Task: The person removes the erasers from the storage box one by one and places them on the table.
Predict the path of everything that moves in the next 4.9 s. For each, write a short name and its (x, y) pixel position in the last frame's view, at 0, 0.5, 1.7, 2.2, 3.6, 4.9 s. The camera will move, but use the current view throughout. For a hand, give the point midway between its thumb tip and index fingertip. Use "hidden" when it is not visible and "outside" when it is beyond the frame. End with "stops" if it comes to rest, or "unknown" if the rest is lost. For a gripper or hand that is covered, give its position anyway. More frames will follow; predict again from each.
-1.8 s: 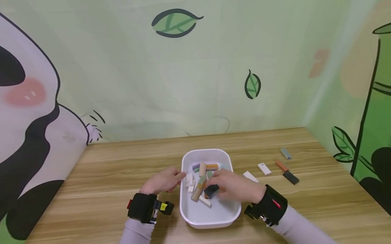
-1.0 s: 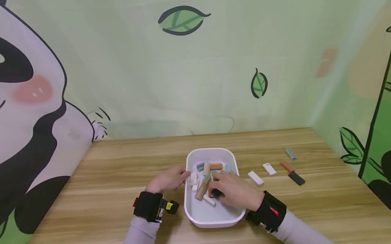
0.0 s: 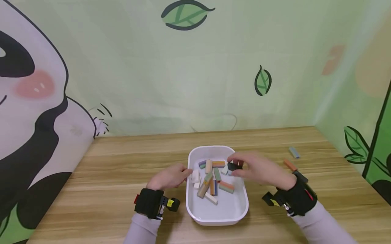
black eraser: (235, 166) (261, 154) (273, 158) hidden (276, 159) (276, 159)
salmon and green striped eraser: (227, 187) (227, 187) (227, 187) (227, 187) hidden (263, 177)
right hand: (225, 166) (249, 153) (262, 151) (241, 155) (218, 183) (253, 171)

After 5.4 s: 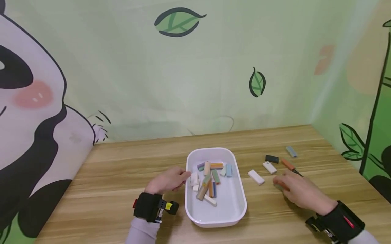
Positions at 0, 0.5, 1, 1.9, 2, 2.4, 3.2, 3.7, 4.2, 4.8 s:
narrow white eraser: (211, 200) (211, 200) (211, 200) (211, 200) (211, 200) hidden hidden hidden hidden (256, 161)
right hand: (268, 183) (268, 183) (245, 176) (209, 189) (208, 192) (205, 195) (209, 193) (222, 162) (249, 155) (246, 159)

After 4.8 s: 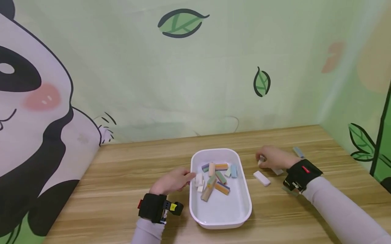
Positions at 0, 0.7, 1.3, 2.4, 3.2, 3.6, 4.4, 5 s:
orange and blue striped eraser: (222, 188) (222, 188) (222, 188) (221, 192) (243, 148) (263, 144) (263, 148) (263, 148)
right hand: (251, 160) (246, 155) (222, 176) (214, 186) (237, 151) (255, 144) (259, 149) (258, 151)

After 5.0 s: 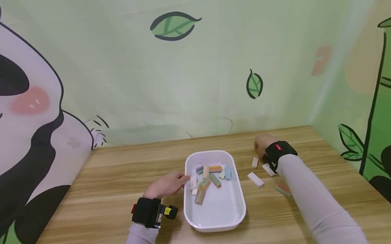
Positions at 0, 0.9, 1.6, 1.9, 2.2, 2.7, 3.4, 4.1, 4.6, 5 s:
long tan eraser: (200, 196) (200, 196) (200, 196) (200, 196) (203, 193) (208, 189) (215, 182) (277, 159) (297, 164) (311, 167)
right hand: (251, 153) (238, 139) (197, 189) (197, 192) (198, 190) (200, 188) (212, 174) (267, 160) unknown

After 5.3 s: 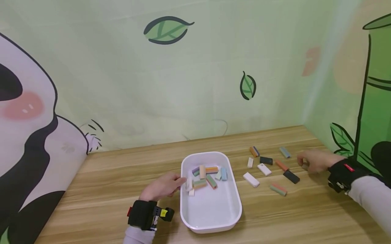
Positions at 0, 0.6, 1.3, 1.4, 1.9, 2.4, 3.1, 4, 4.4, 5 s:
right hand: (294, 164) (285, 156) (225, 158) (219, 161) (212, 175) (209, 179) (213, 183) (213, 172) (238, 144) (258, 146)

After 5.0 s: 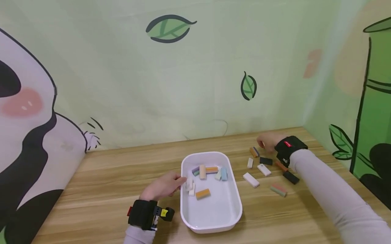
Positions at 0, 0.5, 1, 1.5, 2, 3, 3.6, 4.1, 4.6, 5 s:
small white eraser: (189, 184) (189, 184) (189, 184) (189, 184) (189, 184) (189, 184) (189, 184) (193, 183) (196, 181) (174, 159)
left hand: (185, 178) (185, 178) (185, 177) (184, 178) (183, 178) (181, 172) (192, 176) (191, 182) (195, 177) (178, 157)
right hand: (258, 147) (259, 149) (249, 143) (231, 159) (226, 167) stops

